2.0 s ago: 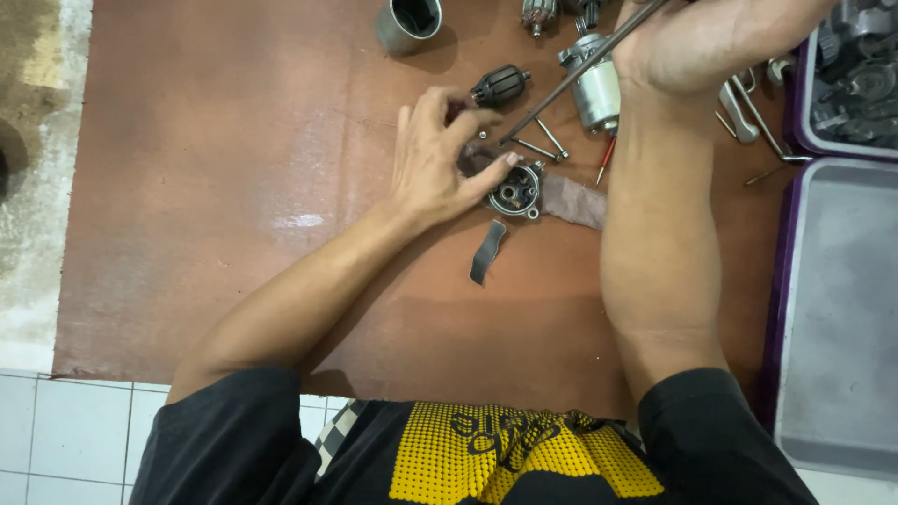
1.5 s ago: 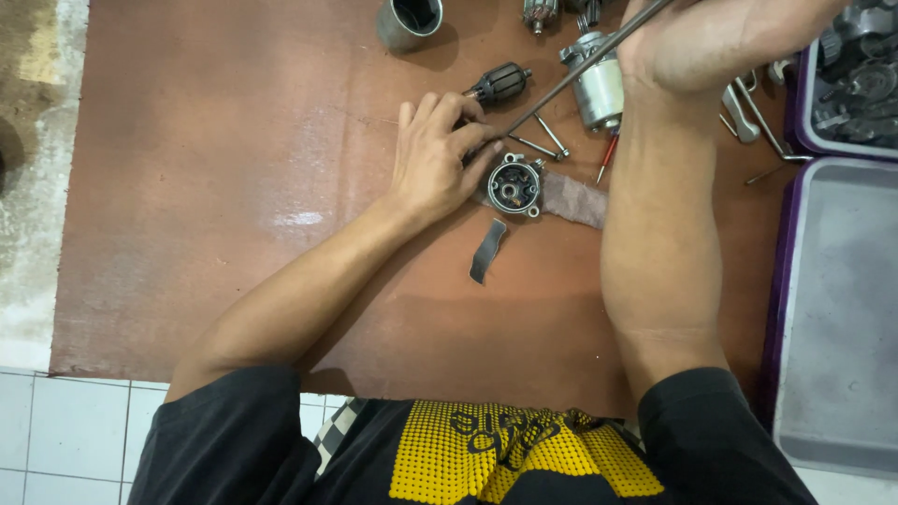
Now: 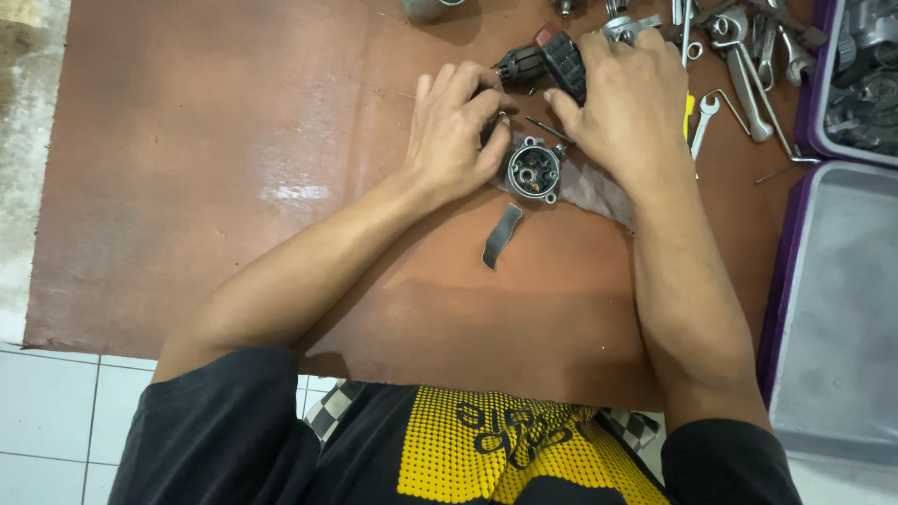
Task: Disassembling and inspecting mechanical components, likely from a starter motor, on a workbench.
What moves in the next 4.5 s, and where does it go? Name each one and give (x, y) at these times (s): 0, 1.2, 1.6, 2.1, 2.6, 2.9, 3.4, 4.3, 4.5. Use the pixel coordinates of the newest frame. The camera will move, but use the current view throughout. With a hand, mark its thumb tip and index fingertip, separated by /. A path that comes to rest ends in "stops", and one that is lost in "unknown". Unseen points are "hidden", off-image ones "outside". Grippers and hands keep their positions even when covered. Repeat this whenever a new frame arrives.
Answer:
large screwdriver with black and red handle: (565, 70) (607, 111) stops
left hand: (504, 120)/(508, 110) (505, 126)/(511, 115) (509, 134)/(517, 120) (527, 171)/(531, 133) (538, 187)/(541, 139) (542, 191)/(543, 142) (551, 181)/(540, 139) stops
right hand: (559, 93)/(590, 60) (551, 192)/(556, 196) (565, 184)/(569, 194) (566, 165)/(570, 164) (570, 135)/(565, 117) (682, 94)/(678, 65) (736, 77)/(752, 53) (782, 95)/(778, 71) (748, 98)/(749, 71)

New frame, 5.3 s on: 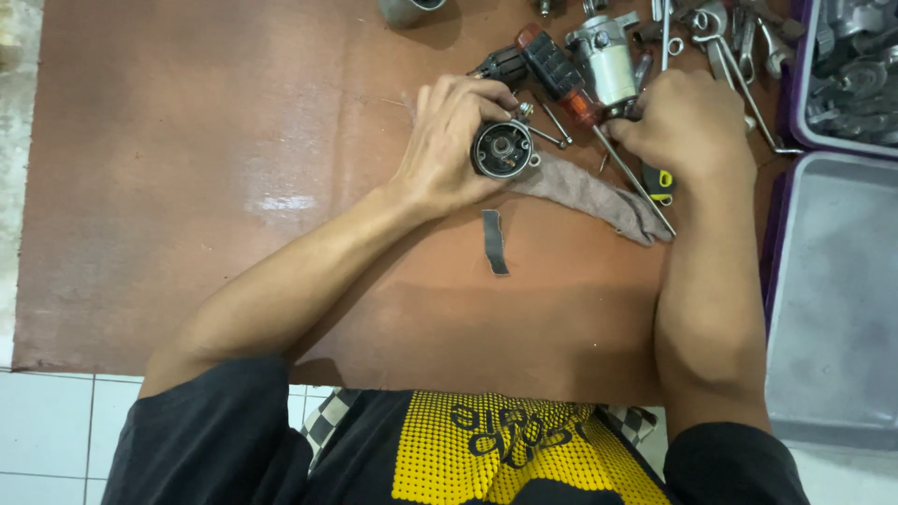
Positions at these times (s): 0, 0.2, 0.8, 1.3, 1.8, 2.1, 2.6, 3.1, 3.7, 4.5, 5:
round metal starter motor end cap: (501, 149) (498, 140) (499, 139) (501, 132) (502, 145) (500, 145) (501, 147) (501, 145) (501, 143) (490, 129) (489, 128)
clear tester screwdriver with red cap: (640, 79) (641, 77) (670, 82) (701, 16) (619, 72) (621, 111) (581, 136) (562, 135) (559, 152) (537, 173) (608, 147)
left hand: (531, 163)/(508, 122) (519, 157)/(497, 107) (520, 167)/(496, 110) (521, 167)/(494, 109) (523, 166)/(499, 115) (528, 152)/(495, 119) (523, 150)/(499, 118) (521, 138)/(496, 119) (520, 138)/(494, 116) (506, 132)/(477, 102) (508, 123)/(474, 101)
right hand: (627, 134)/(661, 134) (629, 138)/(661, 133) (691, 126)/(701, 115) (658, 66)/(672, 35) (575, 112)/(578, 82) (566, 143)/(567, 109) (546, 162)/(549, 133) (535, 152)/(539, 129) (534, 167)/(539, 145) (522, 172)/(525, 151) (573, 145)/(557, 122)

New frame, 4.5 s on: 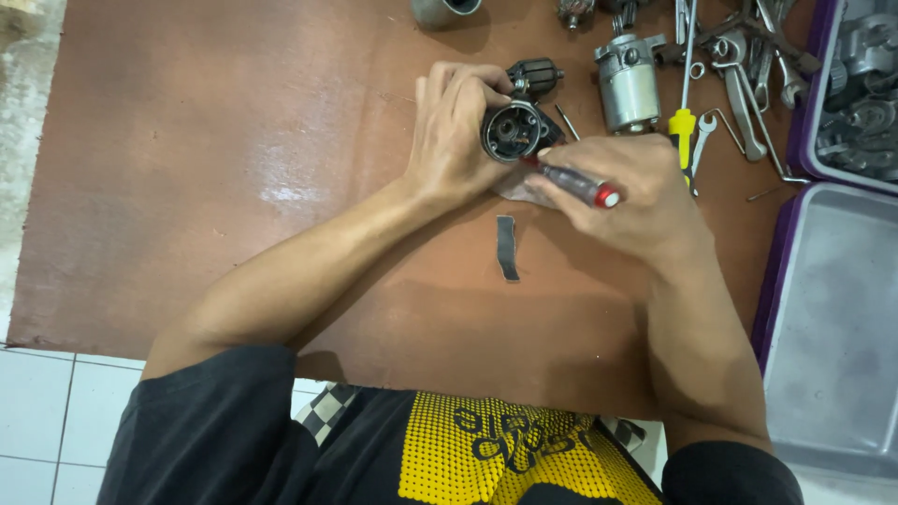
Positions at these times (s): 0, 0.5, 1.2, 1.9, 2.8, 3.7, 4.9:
clear tester screwdriver with red cap: (567, 180) (646, 158) (535, 169) (544, 156) (557, 147) (550, 159) (568, 149)
left hand: (525, 136)/(501, 105) (527, 128)/(498, 103) (514, 125)/(503, 107) (534, 145)/(514, 119) (532, 144)/(512, 119) (537, 145)/(511, 119) (535, 165)/(521, 116)
right hand: (542, 177)/(549, 156) (599, 154)/(585, 130) (542, 166)/(533, 143) (545, 160)/(542, 151) (545, 159)/(548, 165) (545, 167)/(540, 154) (556, 168)/(550, 152)

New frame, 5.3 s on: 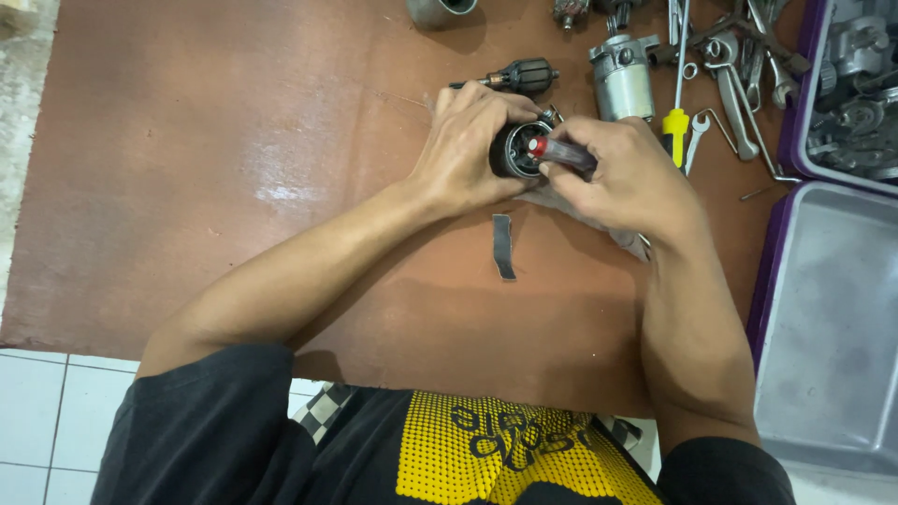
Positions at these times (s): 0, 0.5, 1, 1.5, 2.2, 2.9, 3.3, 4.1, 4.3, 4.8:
round metal starter motor end cap: (521, 149) (517, 148) (522, 148) (518, 153) (522, 152) (523, 153) (521, 154) (517, 162) stops
clear tester screwdriver with red cap: (567, 154) (555, 158) (541, 178) (557, 160) (550, 160) (570, 162) (569, 162) (560, 169) (554, 179) (552, 177)
left hand: (531, 177)/(530, 123) (529, 177)/(530, 122) (542, 175)/(527, 124) (529, 177)/(530, 122) (534, 175)/(528, 122) (530, 175)/(529, 120) (532, 177)/(529, 125) (528, 188)/(532, 137) stops
right hand: (560, 171)/(553, 149) (551, 177)/(546, 155) (554, 183)/(541, 169) (552, 170)/(540, 147) (548, 169)/(552, 168) (550, 178)/(547, 159) (544, 178)/(546, 171) (546, 189)/(543, 178) (552, 199)/(547, 183) (550, 197)/(551, 177)

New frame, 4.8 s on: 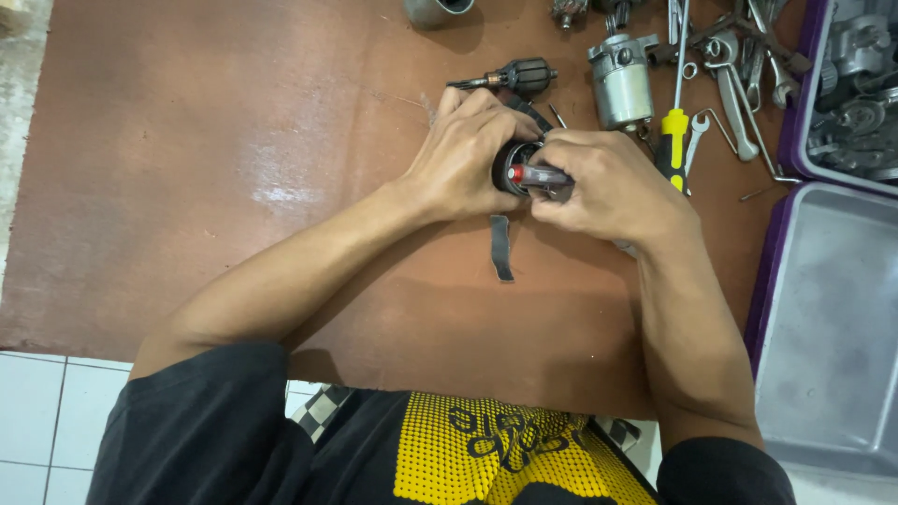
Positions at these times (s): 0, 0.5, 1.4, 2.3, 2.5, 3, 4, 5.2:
round metal starter motor end cap: (515, 167) (516, 168) (516, 154) (520, 134) (523, 133) (588, 109) (579, 87) (565, 82)
clear tester screwdriver with red cap: (547, 178) (545, 187) (543, 209) (598, 173) (612, 166) (654, 106) (648, 107) (579, 203)
left hand: (517, 190)/(528, 143) (521, 186)/(534, 142) (528, 184)/(519, 126) (528, 190)/(536, 93) (532, 187)/(530, 103) (539, 201)/(579, 59) (555, 113)/(539, 103) (524, 99)/(544, 111)
right hand: (546, 199)/(546, 179) (548, 204)/(543, 183) (531, 186)/(532, 166) (544, 181)/(550, 152) (550, 180)/(554, 154) (631, 124)/(607, 96) (642, 94)/(591, 120) (564, 123)/(557, 123)

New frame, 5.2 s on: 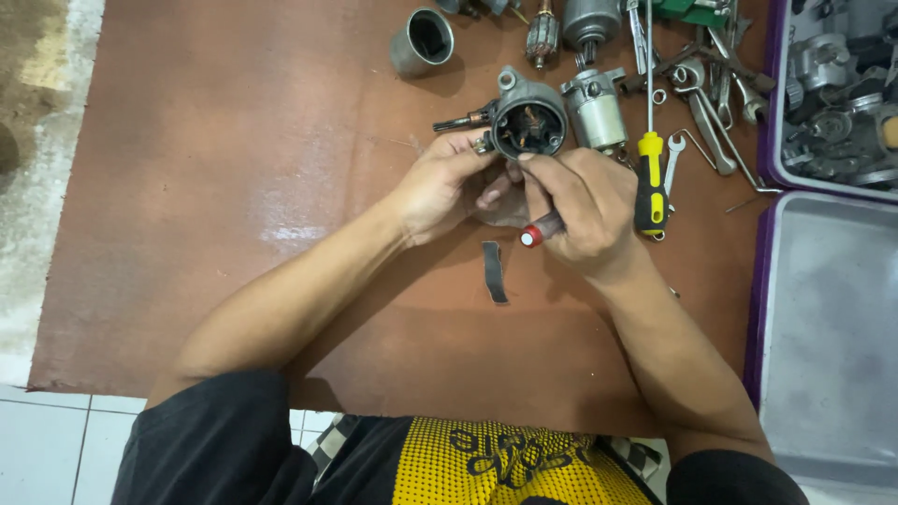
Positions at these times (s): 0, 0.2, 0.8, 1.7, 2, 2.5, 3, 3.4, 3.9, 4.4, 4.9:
round metal starter motor end cap: (529, 121) (532, 118) (529, 113) (537, 118) (542, 121) (539, 124) (537, 125) (539, 125) (546, 136) (548, 139) (550, 152)
clear tester screwdriver with red cap: (550, 224) (564, 218) (566, 197) (560, 184) (561, 180) (569, 160) (588, 166) (642, 139) (637, 143) (638, 146) (651, 164)
left hand: (499, 137)/(518, 146) (497, 136)/(519, 140) (490, 128)/(513, 144) (495, 136)/(515, 156) (503, 140)/(509, 172) (500, 148)/(506, 181) (494, 150)/(503, 182) (506, 152)/(519, 172) (513, 150)/(523, 182) (515, 152)/(520, 191) (524, 159)/(515, 201)
right hand: (527, 155)/(522, 156) (527, 161)/(530, 152) (531, 146)/(532, 134) (531, 143)/(526, 143) (534, 137)/(533, 135) (536, 140)/(535, 144) (545, 137)/(539, 131) (593, 119)/(592, 96) (590, 121)/(578, 118) (583, 127)/(579, 124) (574, 142)/(585, 132)

